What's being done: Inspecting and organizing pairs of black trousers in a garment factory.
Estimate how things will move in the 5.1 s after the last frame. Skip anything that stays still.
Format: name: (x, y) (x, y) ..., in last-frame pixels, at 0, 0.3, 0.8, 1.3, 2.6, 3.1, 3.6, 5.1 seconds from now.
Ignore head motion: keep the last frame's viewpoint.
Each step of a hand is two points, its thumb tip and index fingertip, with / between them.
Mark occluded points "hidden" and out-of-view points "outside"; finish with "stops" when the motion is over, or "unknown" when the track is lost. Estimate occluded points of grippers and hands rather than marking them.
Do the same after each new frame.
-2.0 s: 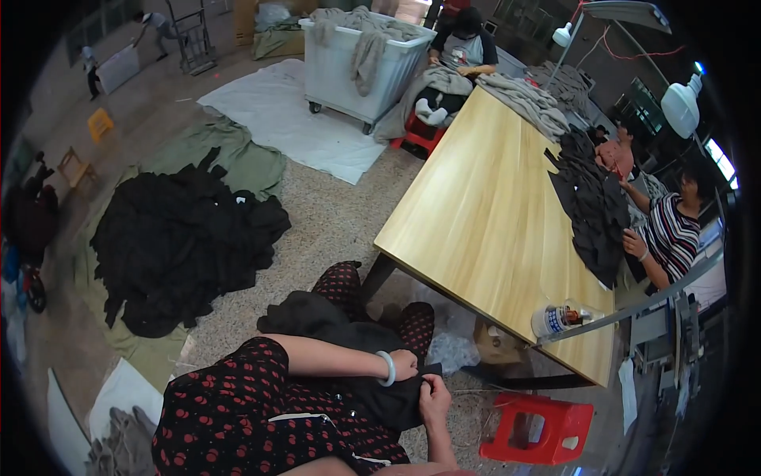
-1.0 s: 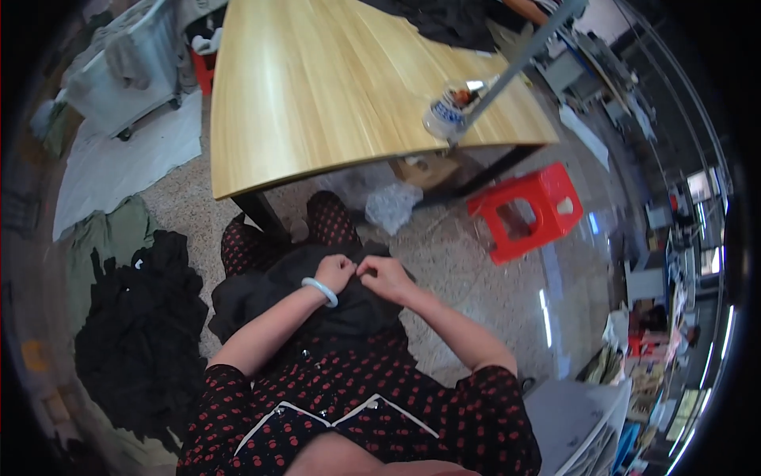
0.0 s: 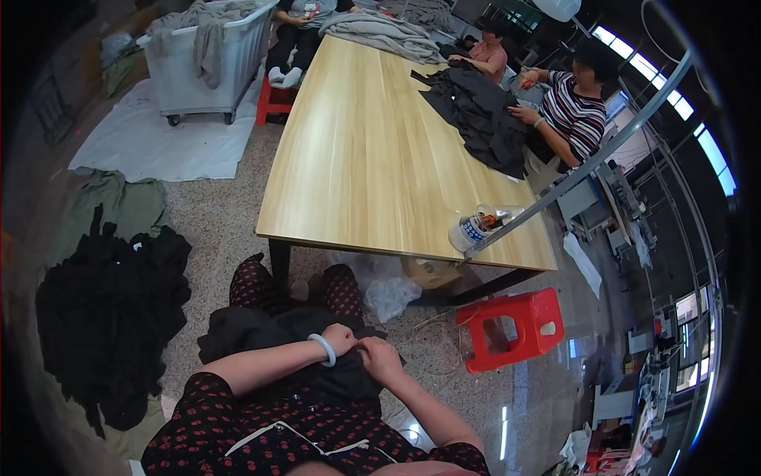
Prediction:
black trousers: (315, 351) (315, 354) (316, 351) (309, 347) (324, 367) (323, 368) hidden hidden
black trousers: hidden hidden hidden hidden hidden (226, 333) (226, 333) (364, 339)
left hand: (356, 341)/(351, 344) (357, 350)/(351, 349) (354, 348)/(350, 348) (349, 351)/(347, 348) (350, 352)/(349, 355) (326, 349)/(325, 339) unknown
right hand: (361, 350)/(360, 345) (363, 352)/(361, 349) (361, 351)/(361, 348) (359, 354)/(359, 350) (362, 354)/(360, 350) (360, 332)/(352, 327) (355, 309)/(351, 302) (407, 299)/(409, 276)

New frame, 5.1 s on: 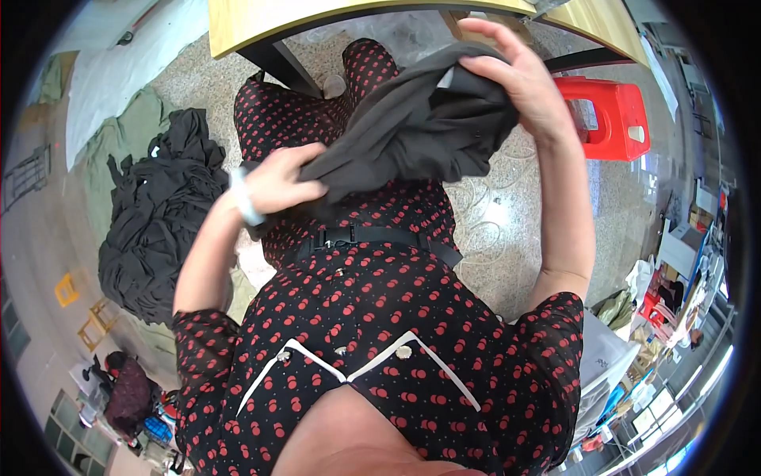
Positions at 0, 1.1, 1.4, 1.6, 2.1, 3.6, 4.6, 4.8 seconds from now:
black trousers: (410, 129) (323, 155) (332, 160) (345, 148) (336, 140) (331, 158) (342, 143) (341, 135)
left hand: (318, 190)/(326, 163) (192, 159)/(198, 161) (281, 187)/(272, 162) (341, 202)/(327, 160) (323, 190)/(314, 151) (377, 139)/(355, 148) (369, 144)/(365, 148) (369, 141)/(369, 147)
right hand: (465, 59)/(460, 26) (486, 186)/(475, 189) (466, 203)/(452, 204) (483, 118)/(480, 102) (416, 163)/(414, 126) (383, 172)/(389, 161) (380, 152)/(377, 147) (379, 149)/(378, 141)

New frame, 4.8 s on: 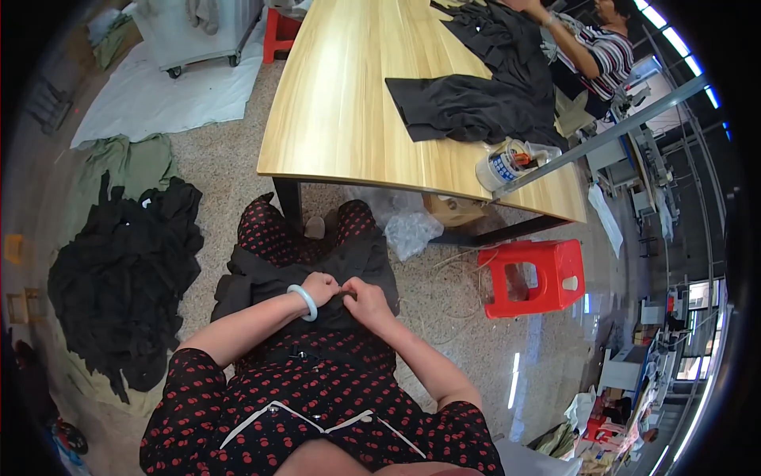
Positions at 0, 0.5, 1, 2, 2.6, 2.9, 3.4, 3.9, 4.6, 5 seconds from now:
black trousers: (319, 276) (298, 282) (297, 286) (294, 298) (289, 285) (279, 285) (274, 291) (270, 292) (279, 290) (278, 299)
left hand: (338, 287)/(337, 292) (345, 291)/(341, 287) (338, 287)/(335, 283) (359, 276)/(347, 273) (361, 261)/(351, 256) (365, 254)/(363, 251) (362, 264)/(359, 260) (355, 272)/(352, 270) (359, 276)/(349, 275) (354, 292)/(342, 285)
right hand: (346, 296)/(346, 289) (350, 289)/(347, 286) (350, 289)/(348, 284) (372, 302)/(377, 298) (383, 276)/(383, 270) (385, 266)/(382, 262) (371, 273)/(365, 270) (361, 277)/(357, 271) (363, 273)/(358, 266) (355, 279)/(350, 273)

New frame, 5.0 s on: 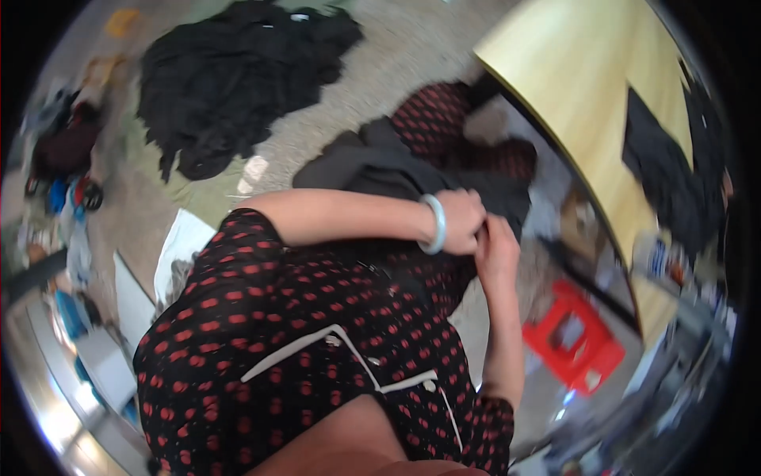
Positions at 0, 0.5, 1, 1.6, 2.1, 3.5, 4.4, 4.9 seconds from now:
black trousers: (398, 184) (410, 187) (422, 199) (429, 194) (425, 194) (435, 203) (428, 201) (416, 178)
left hand: (473, 238)/(466, 221) (469, 224)/(470, 217) (473, 216)/(474, 213) (417, 222)/(426, 221) (476, 250)/(460, 227) (487, 202)/(482, 204) (484, 221)/(475, 217) (483, 241)/(476, 225)
right hand: (484, 228)/(484, 219) (480, 230)/(484, 223) (486, 233)/(489, 226) (451, 254)/(458, 252) (478, 268)/(481, 262) (503, 251)/(503, 241) (488, 238)/(495, 231) (495, 243)/(496, 231)

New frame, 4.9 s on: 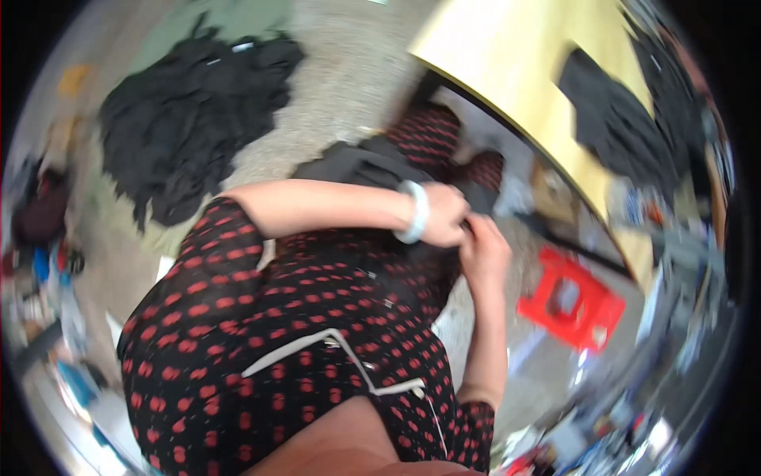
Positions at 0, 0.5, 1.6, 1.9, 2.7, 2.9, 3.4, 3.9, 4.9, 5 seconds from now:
black trousers: (380, 184) (376, 183) (398, 213) (384, 207) (158, 49) hidden hidden hidden hidden hidden
black trousers: (618, 125) (618, 125) (618, 125) (618, 125) (630, 119) (631, 122) (612, 60) outside (472, 239) (467, 235)
left hand: (457, 229)/(447, 216) (454, 225)/(451, 220) (436, 224)/(445, 217) (414, 185)/(415, 175) (90, 98)/(85, 111) (152, 102)/(147, 104) (333, 85)/(339, 68) unknown
right hand: (469, 229)/(467, 217) (466, 230)/(466, 220) (446, 221)/(442, 217) (456, 204)/(458, 197) (590, 121)/(594, 72) (587, 103)/(595, 79) outside unknown

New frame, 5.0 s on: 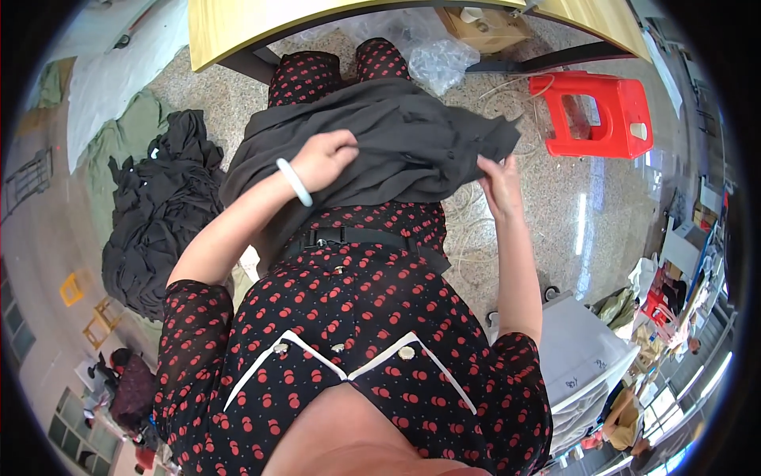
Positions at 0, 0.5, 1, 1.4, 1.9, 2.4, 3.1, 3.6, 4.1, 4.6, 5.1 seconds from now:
black trousers: (369, 143) (343, 149) (325, 153) (386, 150) (338, 145) (307, 173) (273, 188) (303, 171) (311, 163) (306, 162) (304, 162)
left hand: (355, 155)/(353, 152) (315, 171)/(300, 167) (391, 123)/(369, 131) (368, 134)/(354, 137) (375, 135)/(371, 138) (376, 141)/(369, 139) (334, 129)/(329, 127) (382, 115)/(353, 126) (383, 123)/(379, 137) (385, 128)/(381, 131) (385, 132)/(384, 135)
right hand: (485, 155)/(494, 136) (402, 137)/(400, 126) (394, 157)/(398, 143) (385, 154)/(383, 148) (389, 141)/(388, 133) (387, 142)/(386, 136) (350, 133)/(352, 129) (395, 154)/(397, 143) (408, 146)/(404, 138) (407, 139)/(401, 133) (404, 142)/(400, 132)

